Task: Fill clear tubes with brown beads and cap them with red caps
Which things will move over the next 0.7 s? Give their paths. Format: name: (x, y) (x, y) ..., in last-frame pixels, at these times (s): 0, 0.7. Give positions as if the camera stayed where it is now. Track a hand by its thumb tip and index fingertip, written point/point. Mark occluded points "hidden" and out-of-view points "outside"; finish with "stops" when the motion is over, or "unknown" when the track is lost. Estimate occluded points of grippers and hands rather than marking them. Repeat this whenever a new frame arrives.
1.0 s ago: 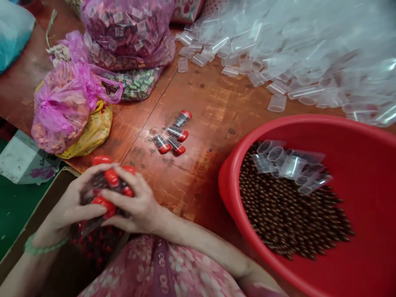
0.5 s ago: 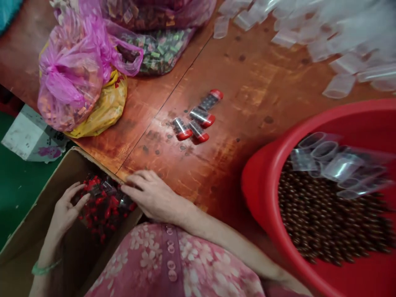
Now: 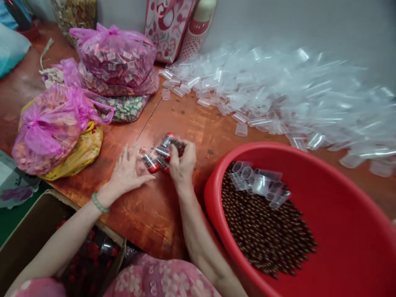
small bunch of red-capped filled tubes: (158, 154) (162, 166)
left hand: (155, 179)/(138, 148) (158, 173)/(163, 161)
right hand: (170, 149)/(169, 145) (161, 142)/(162, 150)

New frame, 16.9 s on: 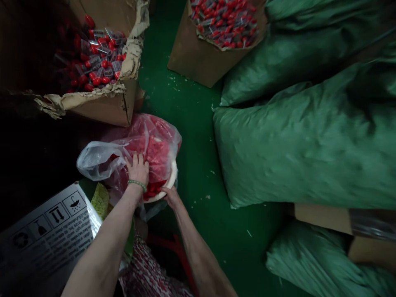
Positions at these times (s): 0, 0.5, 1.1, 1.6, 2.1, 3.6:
white plastic bowl: hidden hidden (155, 172) (157, 172) (160, 174) (169, 189)
clear plastic bag of red caps: (137, 155) (136, 154) (132, 154) (133, 157) (131, 151) (120, 165)
left hand: (145, 168)/(147, 165) (127, 162)/(130, 163) (122, 140)/(119, 146) (148, 111)/(147, 118) (139, 145)/(137, 131) (123, 202)/(126, 185)

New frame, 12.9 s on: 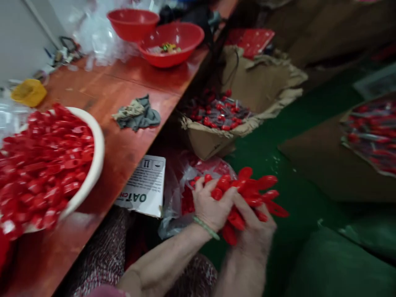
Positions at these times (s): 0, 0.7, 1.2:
handful of red caps: (243, 198) outside (16, 146)
left hand: (235, 190)/(226, 180) outside (22, 166)/(26, 147)
right hand: (231, 197)/(233, 190) outside outside/(22, 144)

